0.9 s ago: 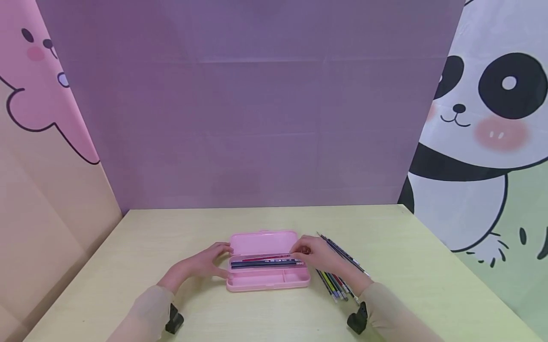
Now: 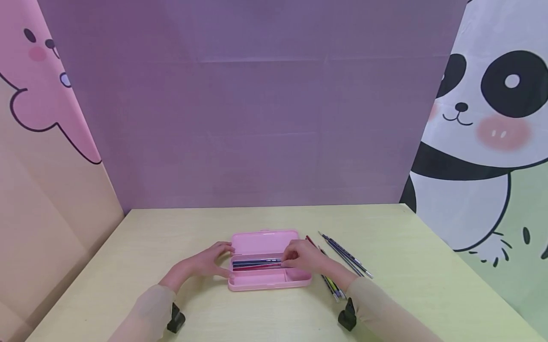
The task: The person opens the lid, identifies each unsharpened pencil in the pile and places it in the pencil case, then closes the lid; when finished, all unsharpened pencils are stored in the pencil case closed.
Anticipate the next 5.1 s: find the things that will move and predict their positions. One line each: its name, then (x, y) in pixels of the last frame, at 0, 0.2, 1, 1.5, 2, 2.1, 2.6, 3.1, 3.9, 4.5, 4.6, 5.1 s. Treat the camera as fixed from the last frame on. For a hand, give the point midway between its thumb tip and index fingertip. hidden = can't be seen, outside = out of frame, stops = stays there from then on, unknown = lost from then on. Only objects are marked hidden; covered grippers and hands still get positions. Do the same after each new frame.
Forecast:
right hand: (293, 261) (294, 260) (297, 259) (299, 254) (305, 247) (308, 246) (321, 246) (331, 254) (340, 259) (341, 264) (342, 265) (344, 268)

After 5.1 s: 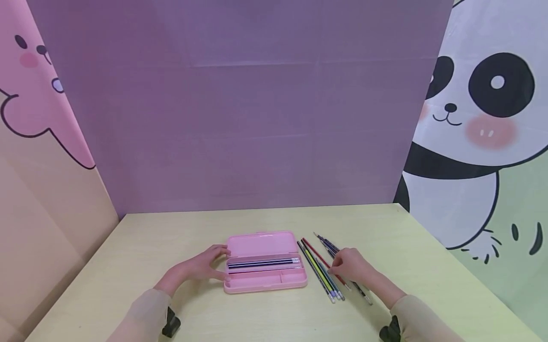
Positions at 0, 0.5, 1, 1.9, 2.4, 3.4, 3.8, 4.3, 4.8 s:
red pencil: (326, 263) (329, 255) (331, 242) (303, 246) (285, 250) (268, 263) (265, 266) stops
right hand: (339, 269) (344, 260) (348, 247) (326, 245) (309, 247) (289, 256) (287, 259) (289, 260) (291, 253)

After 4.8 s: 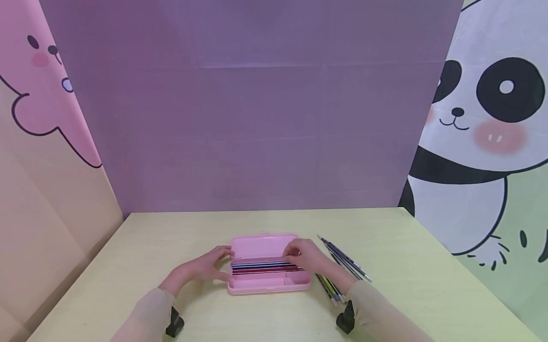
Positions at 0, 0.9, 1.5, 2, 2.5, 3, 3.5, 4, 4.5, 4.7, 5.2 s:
black pencil: (323, 272) (323, 272) (323, 272) (323, 272) (323, 272) (323, 272) (326, 273) (328, 264) (326, 255) (325, 257) (321, 254)
right hand: (295, 255) (316, 256) (330, 263) (331, 265) (333, 270) (334, 268) (335, 270) (338, 265) (339, 257) (337, 258) (337, 253)

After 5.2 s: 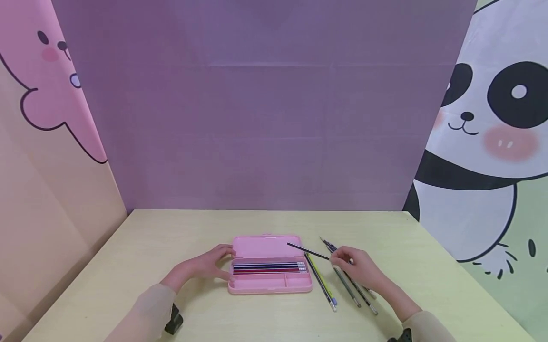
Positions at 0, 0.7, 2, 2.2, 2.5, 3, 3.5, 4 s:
black pencil: (323, 256) (307, 254) (275, 267) (272, 267) (269, 270) stops
right hand: (339, 256) (325, 255) (295, 262) (292, 263) (290, 264) (295, 264) (295, 262) (306, 258)

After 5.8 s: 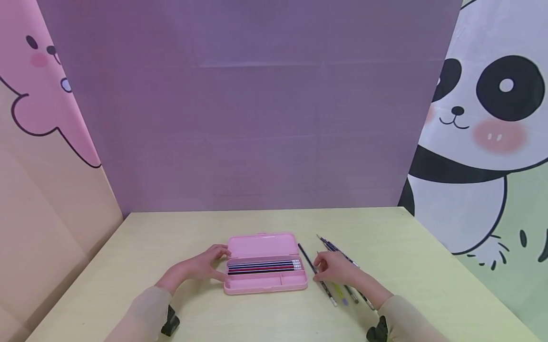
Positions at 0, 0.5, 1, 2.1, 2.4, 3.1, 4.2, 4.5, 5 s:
blue and silver striped pencil: (317, 274) (324, 269) (325, 284) (330, 283) (332, 275) (322, 263) (291, 258) (279, 262) (268, 264)
right hand: (323, 269) (330, 264) (335, 255) (337, 280) (340, 274) (332, 261) (310, 256) (300, 258) (293, 260)

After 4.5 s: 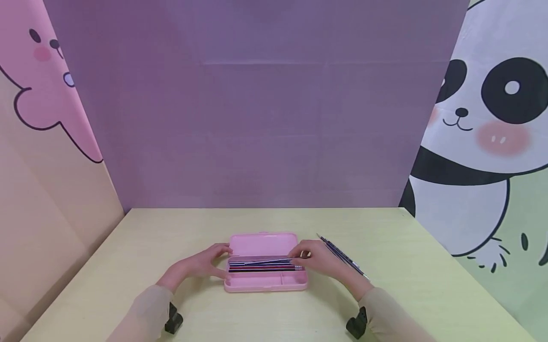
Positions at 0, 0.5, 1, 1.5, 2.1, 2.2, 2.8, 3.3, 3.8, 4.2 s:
blue and silver striped pencil: (280, 260) (269, 263) (266, 265) stops
right hand: (301, 257) (293, 259) (289, 261) (288, 263) (287, 264) (288, 263) (303, 248) (310, 241) (311, 238) (312, 231)

